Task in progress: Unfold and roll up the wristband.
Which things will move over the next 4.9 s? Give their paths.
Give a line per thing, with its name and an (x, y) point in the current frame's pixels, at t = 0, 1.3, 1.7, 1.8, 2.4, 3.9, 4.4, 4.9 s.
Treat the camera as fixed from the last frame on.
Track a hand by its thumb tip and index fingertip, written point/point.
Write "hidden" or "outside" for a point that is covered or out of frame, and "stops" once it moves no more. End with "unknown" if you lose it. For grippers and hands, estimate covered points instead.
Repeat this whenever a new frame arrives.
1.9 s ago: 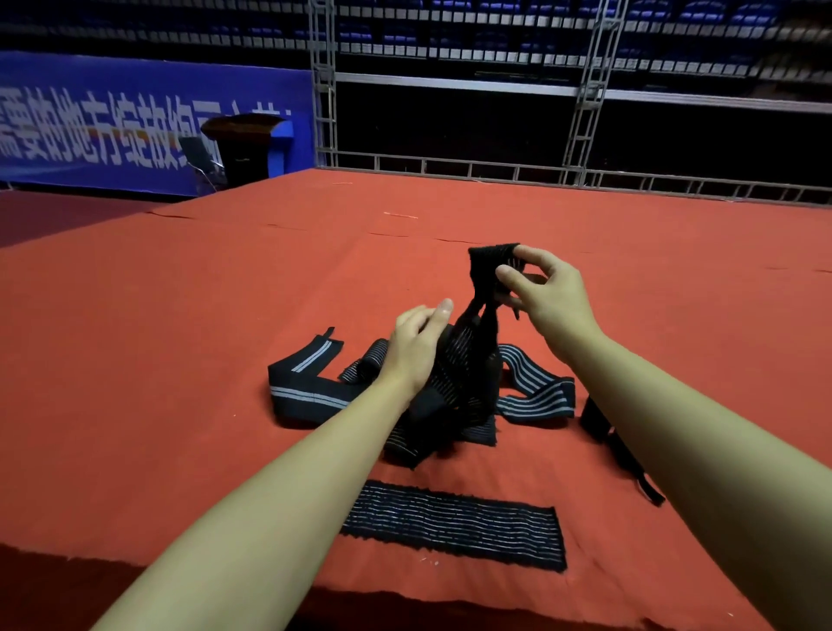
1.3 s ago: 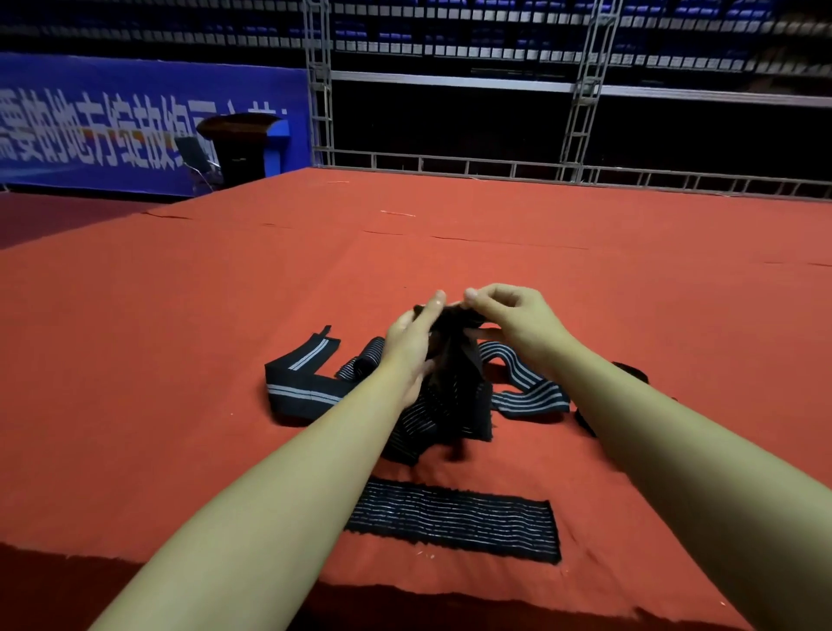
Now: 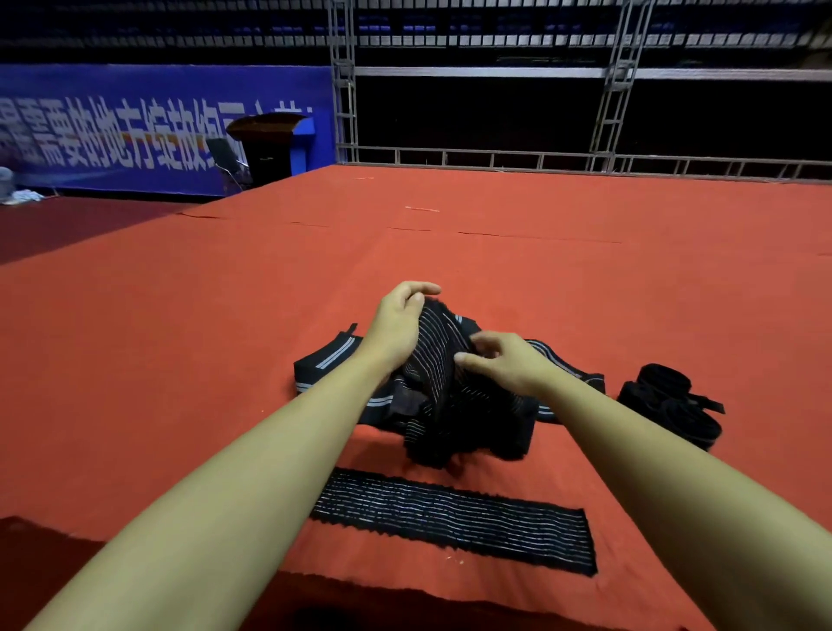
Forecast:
black pinstriped wristband: (439, 364) (461, 293) (457, 312) (456, 315) (469, 345) (423, 511) stops
left hand: (415, 297)/(440, 294) (426, 294)/(435, 301) (375, 318)/(384, 331) (373, 320)/(382, 331) (346, 338)/(355, 348) (307, 470)/(305, 477) (311, 468)/(308, 459) (335, 486)/(335, 445)
right hand: (456, 358)/(471, 364) (498, 269)/(482, 271) (484, 315)/(527, 303) (480, 317)/(514, 297) (550, 325)/(574, 308) (564, 532)/(560, 524) (566, 520)/(568, 519) (537, 522)/(542, 507)

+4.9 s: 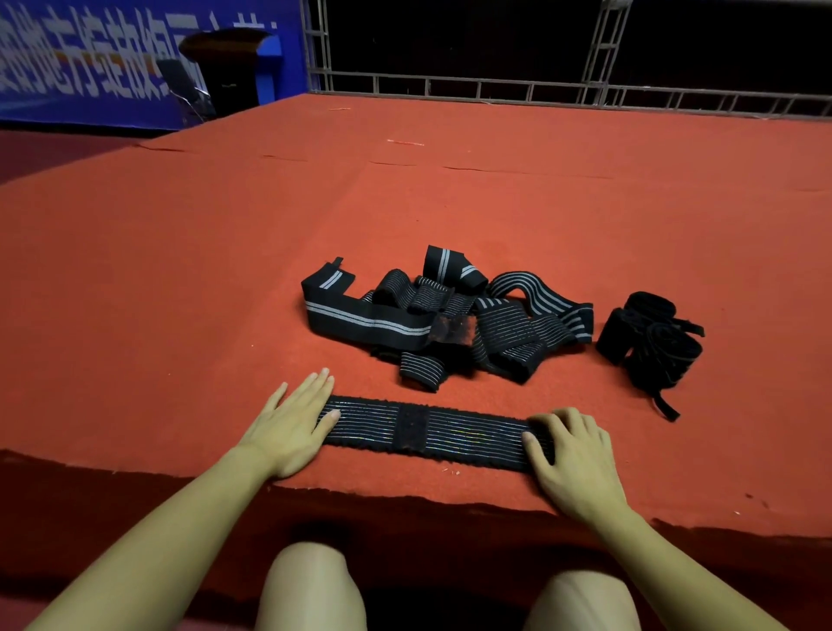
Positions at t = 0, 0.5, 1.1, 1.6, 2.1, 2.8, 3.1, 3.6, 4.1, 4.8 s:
black pinstriped wristband: (422, 431) (425, 431) (439, 371) (518, 331) (506, 369) (503, 375) stops
left hand: (333, 411)/(331, 375) (316, 406)/(296, 419) (371, 281)/(363, 284) (511, 221)/(505, 221) (499, 380)/(504, 378) (506, 457)/(501, 444) (505, 448)/(503, 439) (504, 448)/(496, 437) (499, 438)/(497, 430) (503, 449)/(499, 430)
right hand: (529, 435)/(532, 424) (544, 431)/(547, 426) (557, 425)/(550, 425) (526, 435)/(539, 442) (521, 445)/(520, 445) (518, 450)/(518, 450) (524, 451)/(525, 445) (523, 435)/(523, 435) (522, 443)/(521, 435) (518, 440)/(522, 435)

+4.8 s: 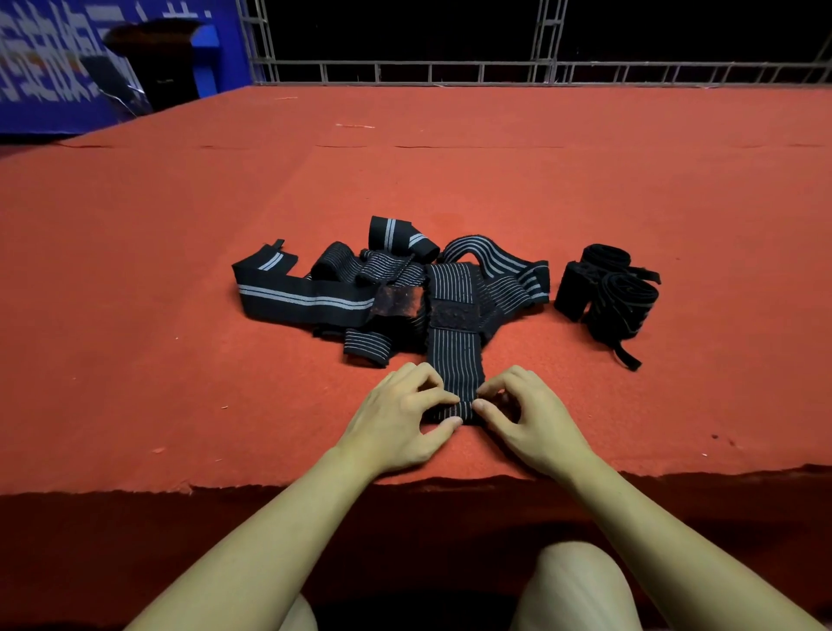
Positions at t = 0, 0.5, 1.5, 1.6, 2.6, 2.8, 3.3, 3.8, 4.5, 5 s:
black pinstriped wristband: (454, 341) (458, 340) (461, 344) (461, 345) (455, 351) (456, 354) (455, 358) (453, 364) (453, 366) (453, 378)
left hand: (459, 418)/(454, 398) (458, 410)/(457, 398) (462, 415)/(462, 398) (461, 411)/(462, 395) (460, 420)/(455, 389) (459, 415)/(457, 383) (458, 403)/(451, 394) (454, 402)/(455, 387) (454, 400)/(447, 389) (455, 408)/(454, 378)
right hand: (475, 407)/(479, 400) (477, 409)/(478, 408) (473, 408)/(479, 405) (469, 413)/(478, 401) (480, 396)/(490, 388) (475, 406)/(475, 391) (476, 404)/(473, 395) (474, 393)/(472, 392) (469, 413)/(470, 381) (471, 402)/(468, 390)

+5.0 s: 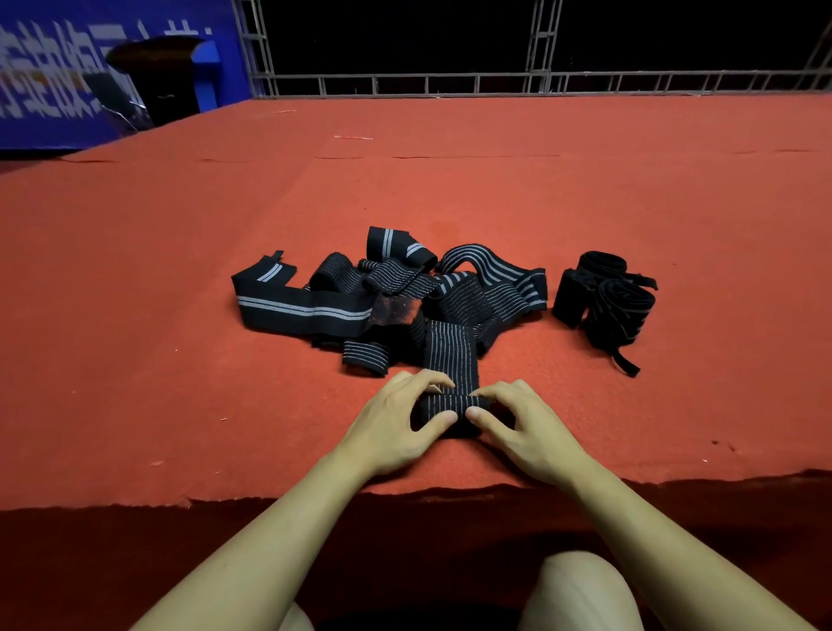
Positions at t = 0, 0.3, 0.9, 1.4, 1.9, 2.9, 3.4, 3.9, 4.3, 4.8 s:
black pinstriped wristband: (451, 386) (450, 383) (450, 388) (446, 402) (417, 411) (404, 436) (404, 440) (409, 468) (429, 431) (479, 368)
left hand: (453, 417)/(452, 387) (453, 422)/(452, 389) (451, 407)/(451, 385) (445, 399)/(444, 391) (406, 388)/(405, 405) (414, 440)/(408, 413) (406, 426)/(402, 423) (380, 406)/(399, 414) (444, 440)/(433, 391) (501, 380)/(487, 362)
right hand: (469, 410)/(467, 398) (471, 399)/(466, 387) (464, 421)/(465, 387) (457, 429)/(457, 390) (429, 417)/(428, 397) (415, 435)/(418, 433) (418, 441)/(422, 421) (420, 438)/(424, 441) (444, 389)/(449, 405) (491, 362)/(485, 361)

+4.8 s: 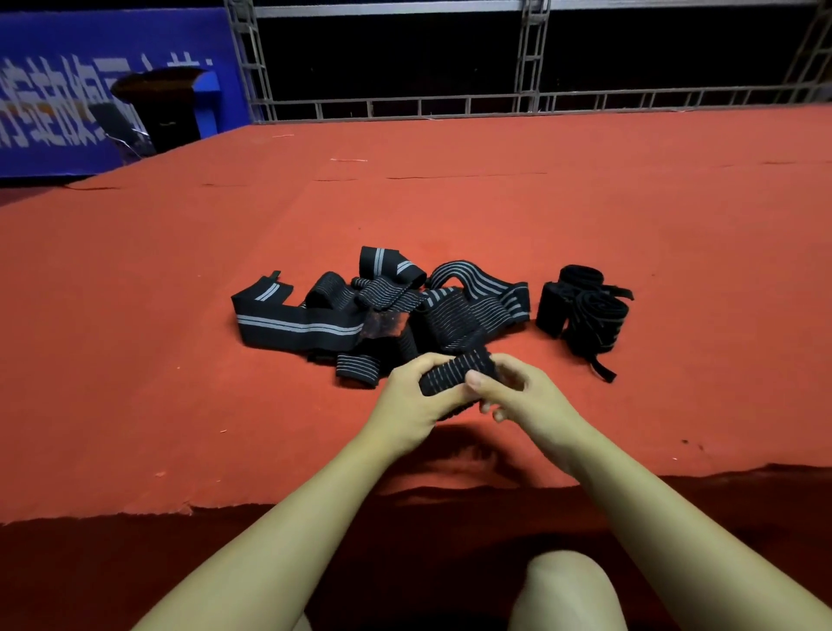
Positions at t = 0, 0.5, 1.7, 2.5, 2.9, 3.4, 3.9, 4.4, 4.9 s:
black pinstriped wristband: (458, 376) (619, 287) (561, 325) stops
black wristband with grey double stripe: (293, 327) (293, 327) (293, 327) (333, 281) (295, 252) (308, 251) (361, 351) (368, 408) (384, 409)
left hand: (479, 387)/(466, 371) (507, 353)/(495, 345) (393, 335)/(385, 323) (307, 298)/(312, 313) (269, 299)/(255, 281) (247, 307)/(249, 283) (217, 371)/(200, 356) (229, 409)/(217, 388) (346, 392)/(310, 360)
right hand: (468, 370)/(465, 370) (599, 287)/(623, 280) (427, 315)/(432, 307) (360, 243)/(338, 259) (312, 225)/(320, 204) (350, 200)/(364, 178) (447, 314)/(483, 284) (481, 385)/(522, 363) (438, 402)/(463, 375)

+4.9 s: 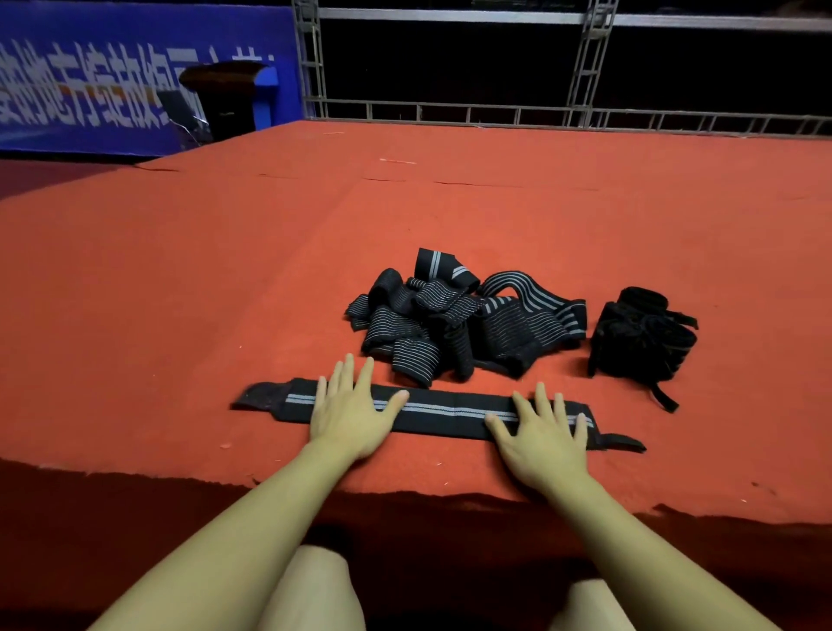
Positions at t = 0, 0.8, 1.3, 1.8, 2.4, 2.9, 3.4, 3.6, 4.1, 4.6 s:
black wristband with grey double stripe: (443, 269) (443, 269) (438, 265) (450, 205) (454, 253) (462, 300) (462, 310) (473, 336) (475, 354) (476, 401)
left hand: (402, 389)/(367, 355) (429, 328)/(395, 303) (419, 319)/(390, 305) (389, 291)/(382, 297) (441, 251)/(437, 275) (367, 301)/(371, 314) (365, 314)/(369, 323) (408, 293)/(391, 295) (447, 331)/(453, 343) (463, 345)/(443, 365)
right hand: (492, 411)/(516, 386) (464, 285)/(471, 281) (438, 276)/(458, 257) (461, 187)/(476, 213) (476, 200)/(493, 243) (543, 251)/(548, 296) (573, 270)/(563, 309) (512, 291)/(497, 325) (502, 311)/(481, 312) (469, 393)/(484, 372)

